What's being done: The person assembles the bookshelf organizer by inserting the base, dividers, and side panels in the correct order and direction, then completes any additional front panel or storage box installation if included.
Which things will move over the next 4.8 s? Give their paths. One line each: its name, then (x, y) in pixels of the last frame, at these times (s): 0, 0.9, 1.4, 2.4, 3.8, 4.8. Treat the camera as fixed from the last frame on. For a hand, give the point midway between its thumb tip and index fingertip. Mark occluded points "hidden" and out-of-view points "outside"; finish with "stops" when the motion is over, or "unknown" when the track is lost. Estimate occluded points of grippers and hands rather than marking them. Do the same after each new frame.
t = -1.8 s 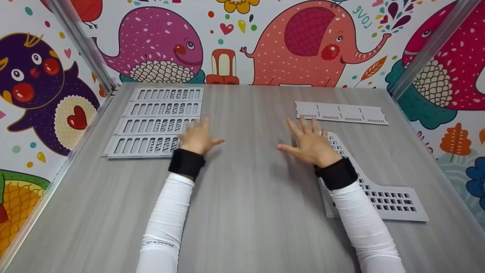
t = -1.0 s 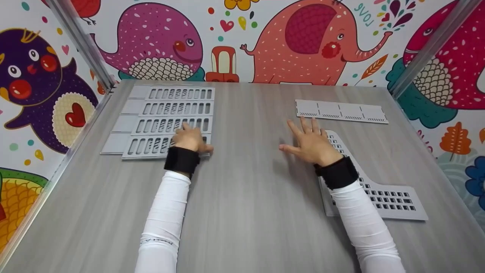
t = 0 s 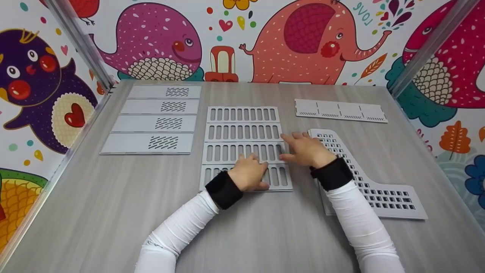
gray slotted base plate: (245, 144) (256, 150) stops
gray L-shaped lattice divider: (360, 184) (360, 184) (348, 179) (328, 95) (319, 90) (318, 90)
left hand: (266, 179) (251, 166) stops
right hand: (280, 149) (283, 165) (329, 147) (347, 74) (333, 65) (329, 64)

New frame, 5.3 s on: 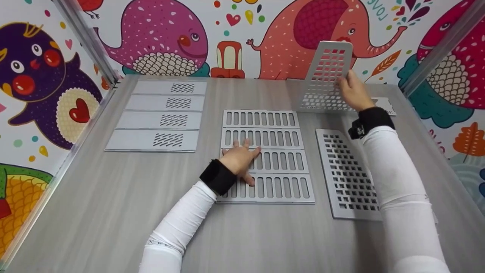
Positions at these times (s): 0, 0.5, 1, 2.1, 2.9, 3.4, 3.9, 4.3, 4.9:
gray L-shaped lattice divider: (327, 88) (324, 87) (313, 85) (311, 85) (268, 83) (263, 82) (263, 84) (252, 83) (247, 79)
right hand: (338, 76) (333, 94) (322, 95) (339, 103) (303, 103) (307, 106) (306, 115) (301, 117) (300, 120)

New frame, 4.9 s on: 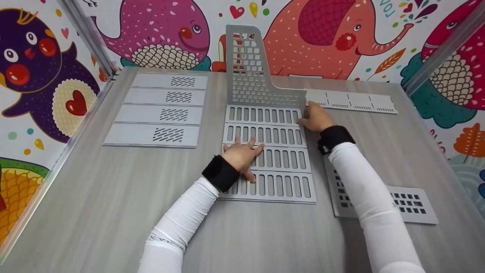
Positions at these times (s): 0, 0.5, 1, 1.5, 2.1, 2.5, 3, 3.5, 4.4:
gray L-shaped lattice divider: (350, 183) (359, 181) (361, 171) (343, 133) (341, 100) (341, 99) (342, 97) (328, 93) (292, 92)
right hand: (302, 117) (342, 147) (344, 145) (349, 92) (358, 69) (358, 68) (356, 69) (335, 94) (305, 108)

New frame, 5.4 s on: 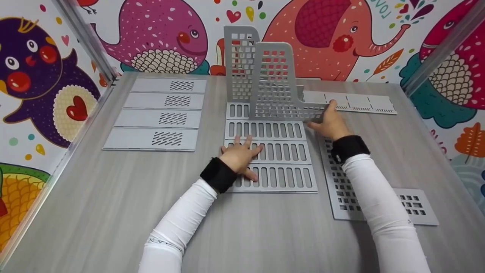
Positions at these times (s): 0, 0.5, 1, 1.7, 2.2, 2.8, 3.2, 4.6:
gray slotted base plate: (268, 143) (268, 143) (268, 143) (268, 143) (267, 137) (266, 132) stops
gray L-shaped lattice divider: (276, 93) (259, 93) (250, 92) (248, 83) stops
gray L-shaped lattice divider: (351, 184) (351, 184) (351, 184) (351, 184) (355, 182) (349, 148) (341, 114) (340, 105)
right hand: (319, 116) (309, 120) (306, 119) (320, 130) (336, 145) (344, 102) (358, 74) (357, 75)

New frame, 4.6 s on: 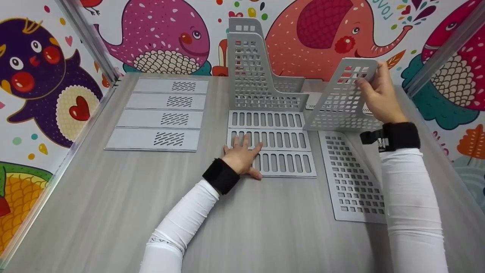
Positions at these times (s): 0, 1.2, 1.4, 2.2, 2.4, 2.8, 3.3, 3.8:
gray L-shaped lattice divider: (342, 106) (337, 104) (335, 103) (323, 101) (316, 102) (289, 101) stops
right hand: (359, 76) (349, 96) (349, 104) (337, 107) (327, 110) (303, 109) unknown

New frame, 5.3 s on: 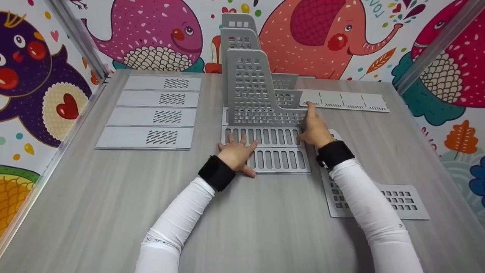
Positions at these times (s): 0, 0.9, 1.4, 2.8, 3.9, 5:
gray slotted base plate: (262, 127) (262, 127) (262, 127) (262, 127) (261, 120) (262, 116)
gray L-shaped lattice divider: (254, 98) (251, 97) (249, 97) (248, 97) (247, 87) (247, 87)
gray L-shaped lattice divider: (347, 183) (347, 183) (347, 183) (347, 183) (352, 174) (341, 115)
right hand: (303, 124) (304, 122) (305, 121) (307, 120) (336, 150) (359, 90)

